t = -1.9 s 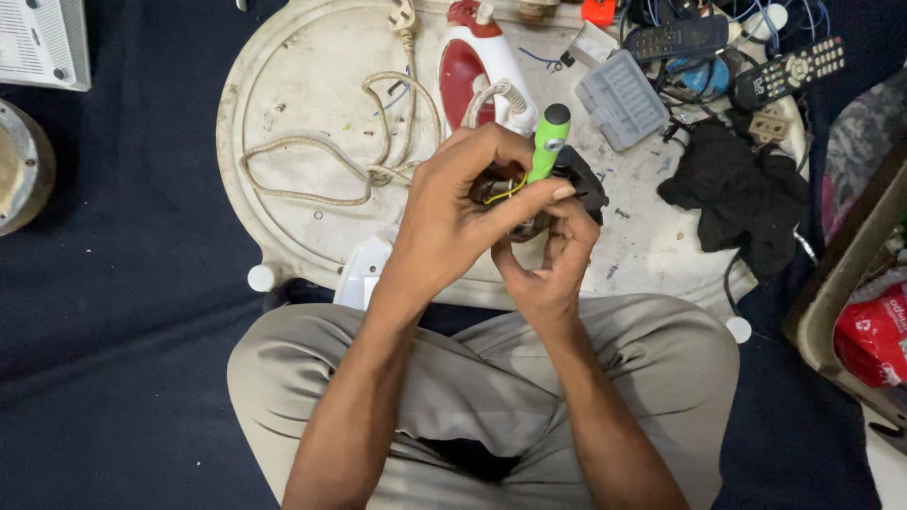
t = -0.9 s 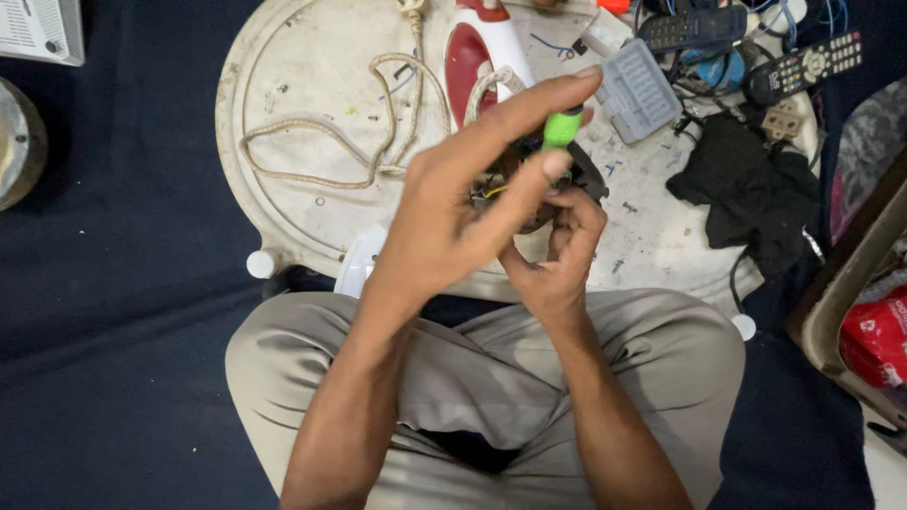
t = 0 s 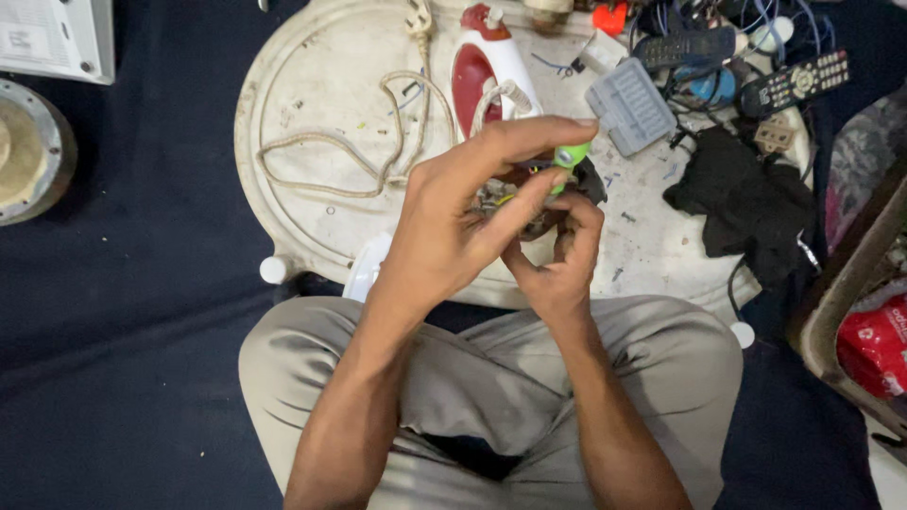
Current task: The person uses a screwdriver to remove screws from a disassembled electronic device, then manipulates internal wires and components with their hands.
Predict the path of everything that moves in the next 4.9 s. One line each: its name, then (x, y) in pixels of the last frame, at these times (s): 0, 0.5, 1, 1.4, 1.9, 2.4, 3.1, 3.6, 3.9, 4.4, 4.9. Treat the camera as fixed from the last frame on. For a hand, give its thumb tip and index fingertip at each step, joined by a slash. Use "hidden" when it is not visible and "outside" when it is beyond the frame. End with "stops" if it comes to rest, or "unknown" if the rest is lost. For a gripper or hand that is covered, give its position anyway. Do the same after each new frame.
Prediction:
green-handled screwdriver: (563, 169) (561, 176) (557, 170) (551, 164) (566, 172) (565, 159) (566, 157) (562, 162) (553, 159) (570, 150) (555, 154)
left hand: (552, 188)/(568, 138) (579, 195)/(573, 151) (585, 187)/(575, 142) (572, 180)/(574, 121) (573, 193)/(585, 126) (576, 184)/(589, 111) (578, 183)/(592, 106) (583, 193)/(593, 99) (576, 184)/(584, 96) (569, 185)/(590, 97) (578, 177)/(582, 86)
right hand: (502, 235)/(556, 200) (495, 244)/(550, 196) (492, 244)/(552, 191) (501, 234)/(551, 190) (506, 234)/(572, 183) (499, 234)/(561, 183) (506, 227)/(562, 181) (506, 230)/(574, 180) (503, 228)/(559, 182) stops

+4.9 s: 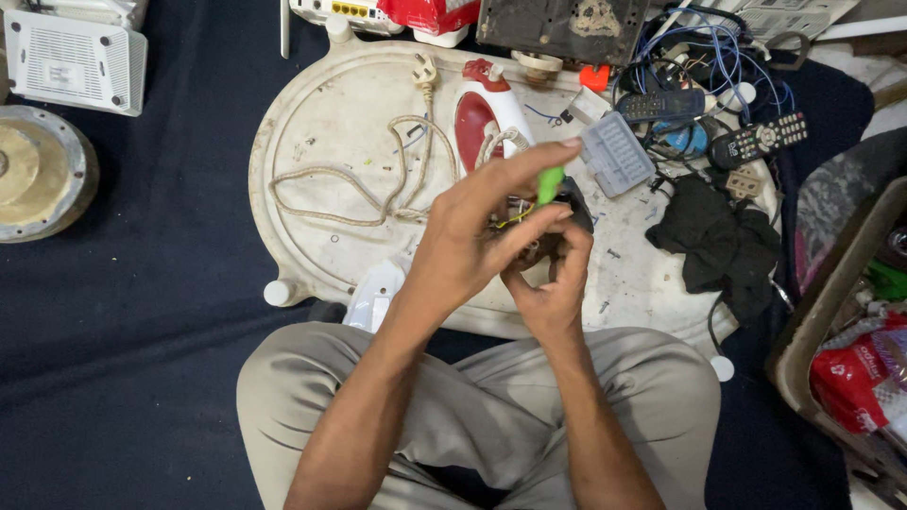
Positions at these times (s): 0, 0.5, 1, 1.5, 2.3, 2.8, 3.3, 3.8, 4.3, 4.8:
green-handled screwdriver: (547, 194) (541, 189) (536, 175) (515, 155) (451, 169) (504, 229) (522, 228) (534, 233) stops
dark iron base assembly with exposed wires: (531, 224) (531, 221) (532, 220) (541, 214) (545, 207) (539, 206) (539, 200) (543, 201) (540, 207) (532, 205)
left hand: (566, 214)/(569, 141) (558, 219)/(531, 152) (543, 207)/(527, 152) (528, 188)/(510, 142) (491, 176)/(489, 165) (512, 239)/(524, 206) (504, 241)/(531, 203) (513, 242)/(525, 210) (512, 243)/(518, 220) (509, 241)/(512, 225)
right hand: (501, 259)/(547, 218) (500, 260)/(554, 217) (505, 254)/(552, 219) (513, 253)/(552, 220) (522, 245)/(568, 215) (521, 246)/(570, 213) (523, 247)/(568, 206) (517, 252)/(565, 213) (514, 252)/(564, 216) (510, 253)/(556, 215)

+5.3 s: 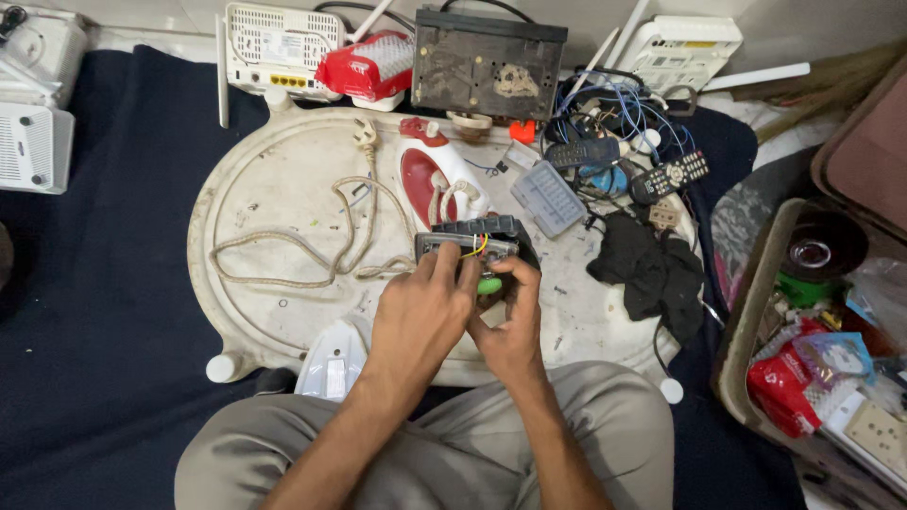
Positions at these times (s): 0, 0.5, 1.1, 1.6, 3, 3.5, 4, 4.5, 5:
green-handled screwdriver: (482, 288) (481, 288) (484, 285) (484, 282) (484, 288) (419, 289) (422, 286) (416, 286) (412, 285)
left hand: (458, 288)/(459, 269) (456, 288)/(459, 265) (459, 291)/(460, 267) (462, 292)/(464, 265) (459, 302)/(466, 259) (442, 286)/(444, 277) stops

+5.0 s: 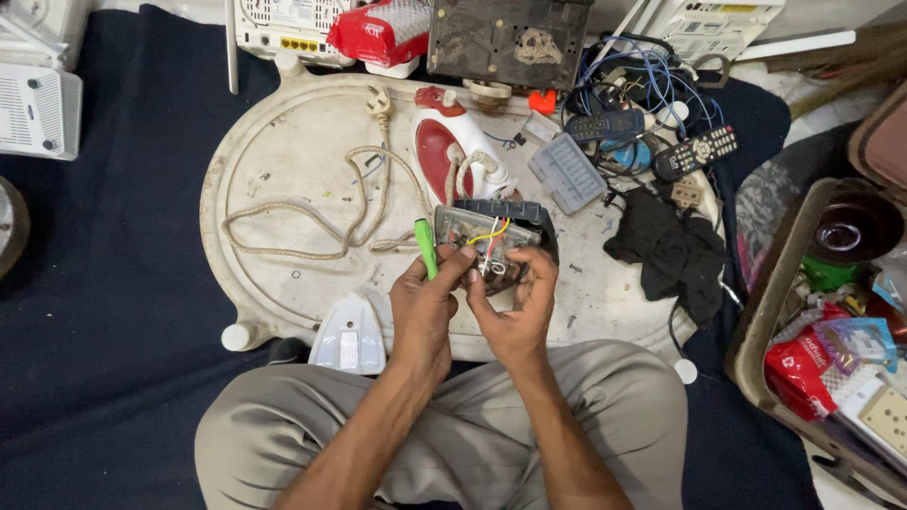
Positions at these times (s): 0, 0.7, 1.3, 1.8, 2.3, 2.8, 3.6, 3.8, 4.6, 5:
green-handled screwdriver: (429, 259) (429, 262) (421, 257) (414, 264) (412, 281) (405, 270) (425, 280) (420, 256) (413, 220) (421, 207)
dark iron base assembly with exposed wires: (492, 245) (495, 243) (497, 242) (492, 247) (489, 260) (491, 244) (514, 236) (511, 236) (504, 245) (499, 246)
red and white iron housing with cord: (458, 149) (458, 149) (458, 149) (455, 155) (433, 154) (451, 154) (455, 156) (455, 157) (454, 154) (449, 153)
left hand: (465, 253)/(461, 255) (459, 248)/(456, 241) (440, 257)/(447, 249) (434, 260)/(451, 256) (420, 270)/(428, 272) (416, 278)/(418, 273) (434, 283)/(424, 280) (426, 269)/(435, 265) (442, 246)/(421, 189) (440, 240)/(429, 191)
right hand: (471, 278)/(514, 248) (473, 277)/(517, 246) (477, 274)/(523, 245) (469, 285)/(548, 226) (461, 289)/(484, 268) (471, 282)/(546, 232) (500, 263)/(583, 221) (501, 265)/(582, 223) (481, 272)/(560, 219) (475, 273)/(556, 221)

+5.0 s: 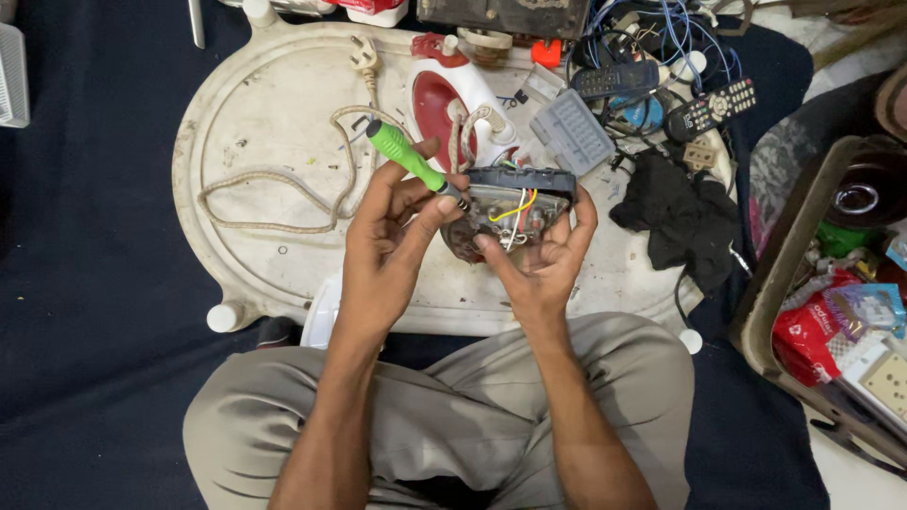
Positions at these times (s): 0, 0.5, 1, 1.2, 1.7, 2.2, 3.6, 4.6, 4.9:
green-handled screwdriver: (422, 169) (417, 175) (429, 218) (442, 265) (450, 264) (455, 268) (455, 253) hidden hidden
left hand: (445, 207)/(430, 150) (443, 208)/(431, 154) (465, 223)/(452, 202) (473, 255)/(445, 241) (474, 261)/(453, 244) (475, 262)/(454, 245) (459, 271)/(441, 280) (451, 277)/(437, 253) (463, 258)/(456, 252)

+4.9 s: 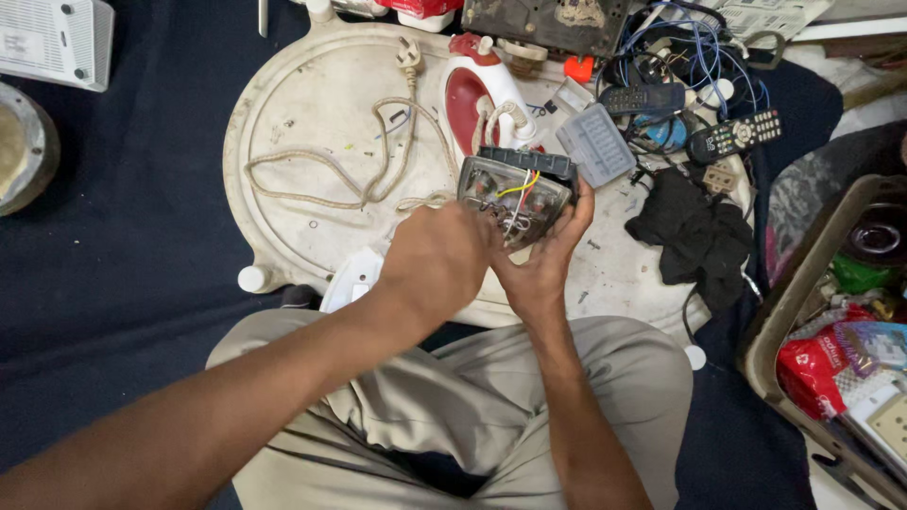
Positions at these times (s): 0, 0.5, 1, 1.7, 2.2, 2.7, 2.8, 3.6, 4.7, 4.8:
left hand: (483, 236)/(477, 230) (465, 238)/(457, 234) (458, 241)/(446, 223) (480, 212)/(450, 225) (475, 233)/(467, 215) (503, 251)/(501, 240) (490, 247)/(486, 234) (490, 224)/(474, 258) (474, 248)/(480, 222) (467, 256)/(475, 227)

